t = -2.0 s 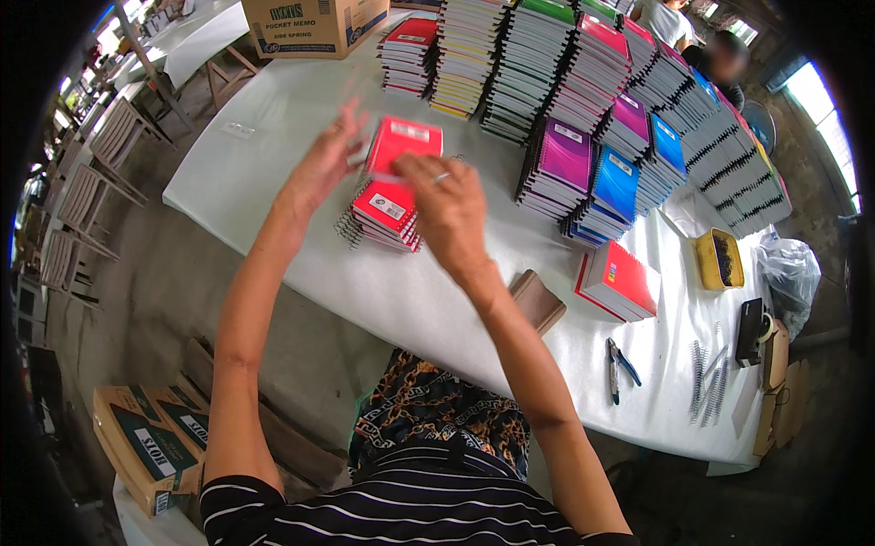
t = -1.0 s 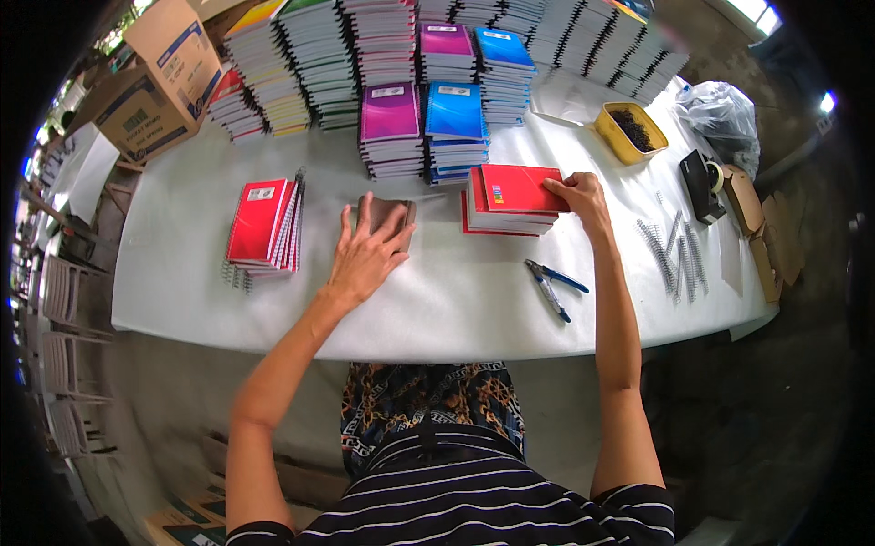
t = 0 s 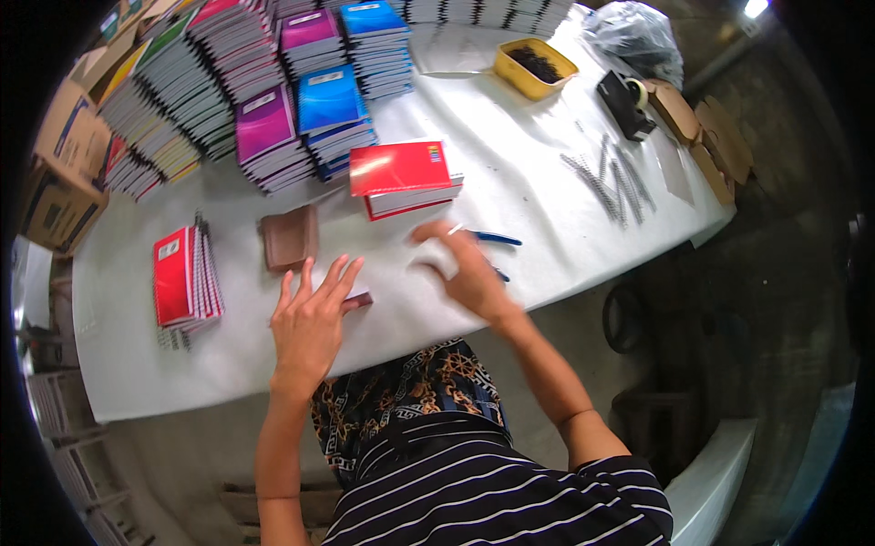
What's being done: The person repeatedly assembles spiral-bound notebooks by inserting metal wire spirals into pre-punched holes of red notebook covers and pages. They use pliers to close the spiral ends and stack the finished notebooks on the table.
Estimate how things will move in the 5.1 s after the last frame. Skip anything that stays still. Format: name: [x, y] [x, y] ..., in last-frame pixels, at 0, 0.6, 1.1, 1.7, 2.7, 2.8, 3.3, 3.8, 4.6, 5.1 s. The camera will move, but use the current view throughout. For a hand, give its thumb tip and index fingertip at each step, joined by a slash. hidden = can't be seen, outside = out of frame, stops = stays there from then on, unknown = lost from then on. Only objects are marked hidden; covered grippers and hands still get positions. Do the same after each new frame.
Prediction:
red notebook: [328, 310] [329, 307] [320, 309] [319, 310] [315, 328] [319, 321] [322, 328] [312, 333] stops
brown rubber pad: [290, 238] [290, 238] [290, 238] [290, 238] [367, 303] [367, 280] [371, 256] [376, 251] [366, 308] [354, 297]
metal wire spiral: [589, 184] [581, 172] [436, 248] [402, 279] [386, 328] [405, 310] [385, 292] [392, 323] [391, 328] [392, 314]
left hand: [347, 300]/[356, 258] [327, 302]/[347, 255] [357, 300]/[355, 253] [357, 298]/[363, 251] [343, 318]/[325, 269] [343, 320]/[329, 275] [343, 321]/[335, 285] [334, 345]/[335, 305] [336, 329]/[322, 272] [332, 329]/[320, 276]
right hand: [427, 263]/[423, 238] [575, 162]/[579, 161] [432, 245]/[418, 230] [390, 284]/[388, 281] [408, 292]/[366, 286] [395, 285]/[366, 265] [388, 302]/[371, 281] [397, 280]/[386, 258] [385, 298]/[365, 286] [375, 295]/[360, 284]

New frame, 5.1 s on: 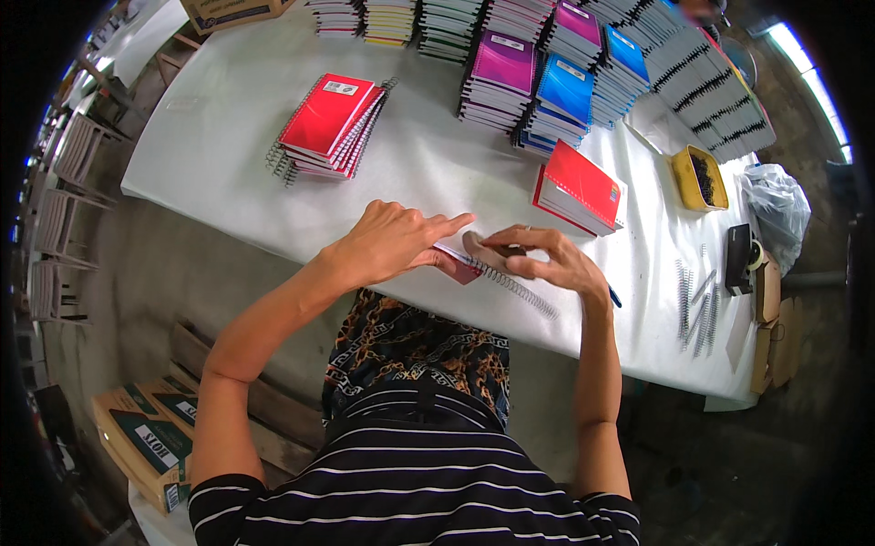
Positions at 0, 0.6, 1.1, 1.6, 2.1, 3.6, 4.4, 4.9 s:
red notebook: [435, 254] [438, 241] [437, 243] [417, 254] [430, 238] [444, 232] [446, 237] [449, 237]
brown rubber pad: [492, 253] [515, 221] [515, 221] [512, 230] [509, 241] [470, 217] [461, 220] [451, 204]
metal wire spiral: [517, 288] [510, 251] [509, 253] [490, 302] [510, 280] [483, 239] [473, 246] [465, 239]
left hand: [445, 265]/[466, 214] [444, 240]/[460, 217] [459, 244]/[458, 221] [437, 272]/[475, 220] [442, 255]/[466, 189] [436, 226]/[414, 154] stops
right hand: [517, 264]/[496, 245] [494, 260]/[500, 253] [499, 254]/[499, 244] [515, 263]/[505, 224] [526, 250]/[491, 227] [488, 218]/[467, 204] [469, 220]/[460, 208] [464, 211]/[461, 197]

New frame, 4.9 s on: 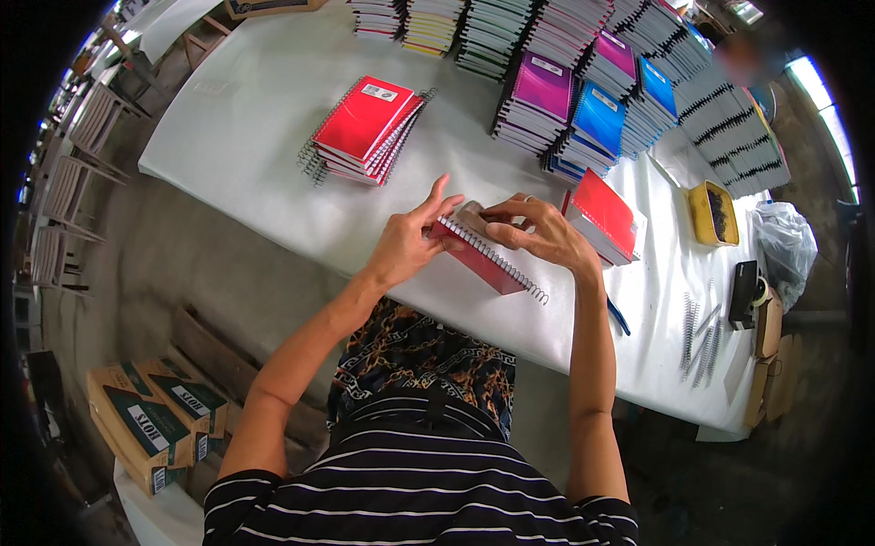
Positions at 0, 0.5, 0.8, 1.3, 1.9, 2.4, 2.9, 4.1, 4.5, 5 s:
red notebook: [477, 255] [453, 171] [486, 228] [484, 226] [384, 79] [361, 112] stops
red notebook: [606, 214] [606, 214] [606, 214] [606, 214] [606, 214] [609, 209] [613, 227] [494, 275] [481, 277] [488, 276]
brown rubber pad: [481, 222] [507, 254] [514, 251] [514, 251] [514, 251] [514, 251] [514, 251] [521, 242] stops
blue-handled pliers: [612, 313] [612, 313] [610, 309] [516, 291] [616, 298] [623, 326] stops
metal wire spiral: [492, 258] [466, 169] [503, 238] [502, 235] [401, 90] [386, 123] stops
metal wire spiral: hidden hidden hidden hidden hidden hidden hidden [697, 333] [687, 317] [693, 339]
left hand: [456, 242]/[447, 173] [455, 207]/[473, 156] [487, 268]/[498, 219] [473, 258]/[492, 213] [375, 139]/[394, 84] [399, 186]/[414, 128] [555, 288]/[550, 239] [508, 295]/[545, 252] [489, 296]/[521, 264] [492, 294]/[525, 259]
right hand: [494, 231]/[489, 216] [503, 283]/[520, 238] [593, 316]/[610, 294] [490, 300]/[502, 271] [605, 299]/[609, 285] [634, 223]/[639, 233] [594, 261]/[600, 244] [530, 304]/[561, 274] [678, 308]/[685, 308] [707, 305]/[706, 297]

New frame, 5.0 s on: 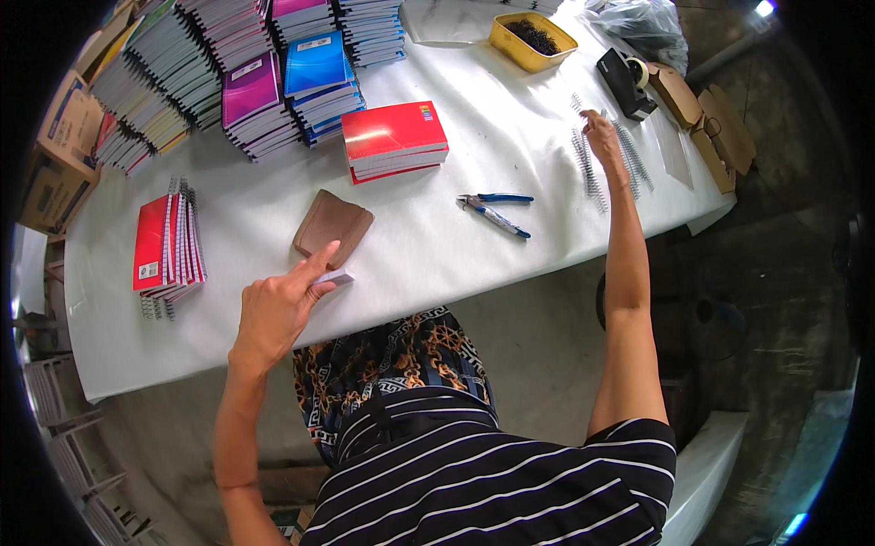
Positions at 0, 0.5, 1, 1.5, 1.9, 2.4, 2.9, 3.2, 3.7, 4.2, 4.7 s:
red notebook: [308, 287] [298, 285] [297, 287] [296, 287] [284, 315] [287, 306] [293, 282] [286, 295] [275, 309] [282, 288] [278, 280]
brown rubber pad: [332, 229] [332, 229] [332, 229] [332, 229] [318, 232] [348, 263] [318, 228] [318, 228] [337, 275] [312, 258] [304, 243]
metal wire spiral: [588, 157] [352, 257] [347, 254] [343, 260] [328, 321] [328, 317] [320, 279] [314, 290] [300, 310] [295, 294] [253, 289]
left hand: [329, 295]/[327, 243] [328, 280]/[323, 233] [328, 280]/[323, 232] [328, 282]/[323, 235] [321, 320]/[314, 264] [315, 308]/[297, 254] [308, 290]/[297, 249] [303, 302]/[298, 264] [302, 305]/[280, 239] [295, 295]/[272, 231] [282, 283]/[211, 221]
right hand: [577, 117]/[570, 111] [366, 262]/[353, 244] [365, 262]/[349, 248] [361, 267]/[362, 255] [330, 249]/[329, 220] [355, 257]/[329, 263] [350, 286]/[344, 258] [344, 273]/[346, 276] [338, 272]/[324, 263] [328, 264]/[306, 250] [313, 238]/[289, 238]

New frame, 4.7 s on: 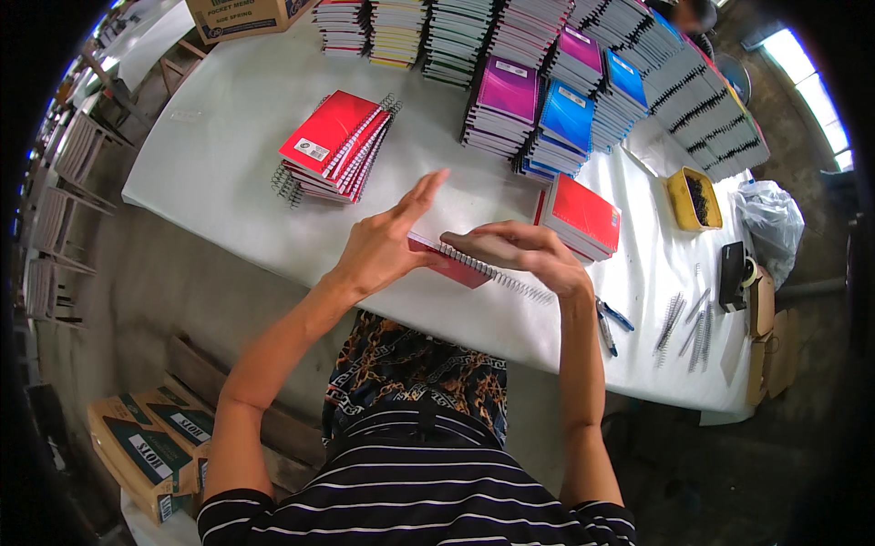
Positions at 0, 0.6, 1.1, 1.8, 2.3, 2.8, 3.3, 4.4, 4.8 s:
red notebook: [446, 259] [440, 262] [436, 267] [471, 240] [471, 240] [437, 208] [334, 126] [335, 135] [335, 135]
brown rubber pad: [489, 250] [457, 240] [461, 233] [492, 257] [492, 257] [492, 257] [492, 257] [492, 257] [493, 246]
blue-handled pliers: [608, 319] [608, 319] [608, 319] [608, 314] [473, 298] [521, 301] [594, 291] stops
metal wire spiral: [495, 273] [463, 264] [449, 273] [484, 247] [482, 245] [458, 217] [349, 104] [303, 136] [303, 136]
left hand: [445, 263]/[441, 171] [436, 257]/[412, 174] [426, 268]/[424, 195] [469, 275]/[480, 225] [452, 269]/[470, 223] [431, 228]/[453, 184] [281, 119]/[343, 50] [298, 112]/[288, 96] [475, 291]/[509, 281]
right hand: [520, 260]/[481, 236] [484, 250]/[456, 228] [470, 248]/[463, 220] [593, 317]/[607, 297] [459, 309]/[478, 286] [496, 288]/[500, 286] [395, 178]/[423, 101] [445, 131]/[483, 111] [612, 217]/[615, 232]

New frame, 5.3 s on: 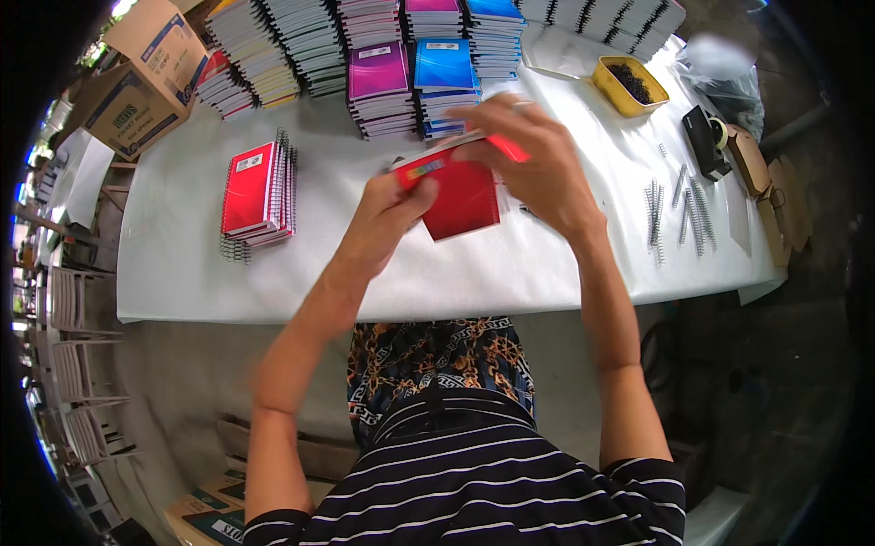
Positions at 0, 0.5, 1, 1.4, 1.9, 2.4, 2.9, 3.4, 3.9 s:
red notebook: [453, 187] [409, 254] [406, 262] [406, 262] [409, 255] stops
brown rubber pad: [425, 200] [412, 187] stops
metal wire spiral: [654, 217] [654, 217] [654, 217] [656, 210] [504, 233] [507, 238] [498, 232] [514, 229] [512, 226]
left hand: [436, 186]/[432, 155] [396, 273]/[350, 204] [443, 265]/[447, 212] [437, 267]/[441, 213] [451, 261]/[458, 213] [448, 257]/[459, 208] [442, 254]/[452, 206] [445, 253]/[449, 209] [451, 253]/[452, 213]
right hand: [469, 153]/[472, 115] [423, 255]/[434, 239] [534, 213]/[539, 187] [658, 185]/[655, 185] [484, 238]/[484, 226] [474, 246]/[469, 239] [479, 242]/[473, 228] [487, 258]/[478, 242] [484, 255]/[476, 241]

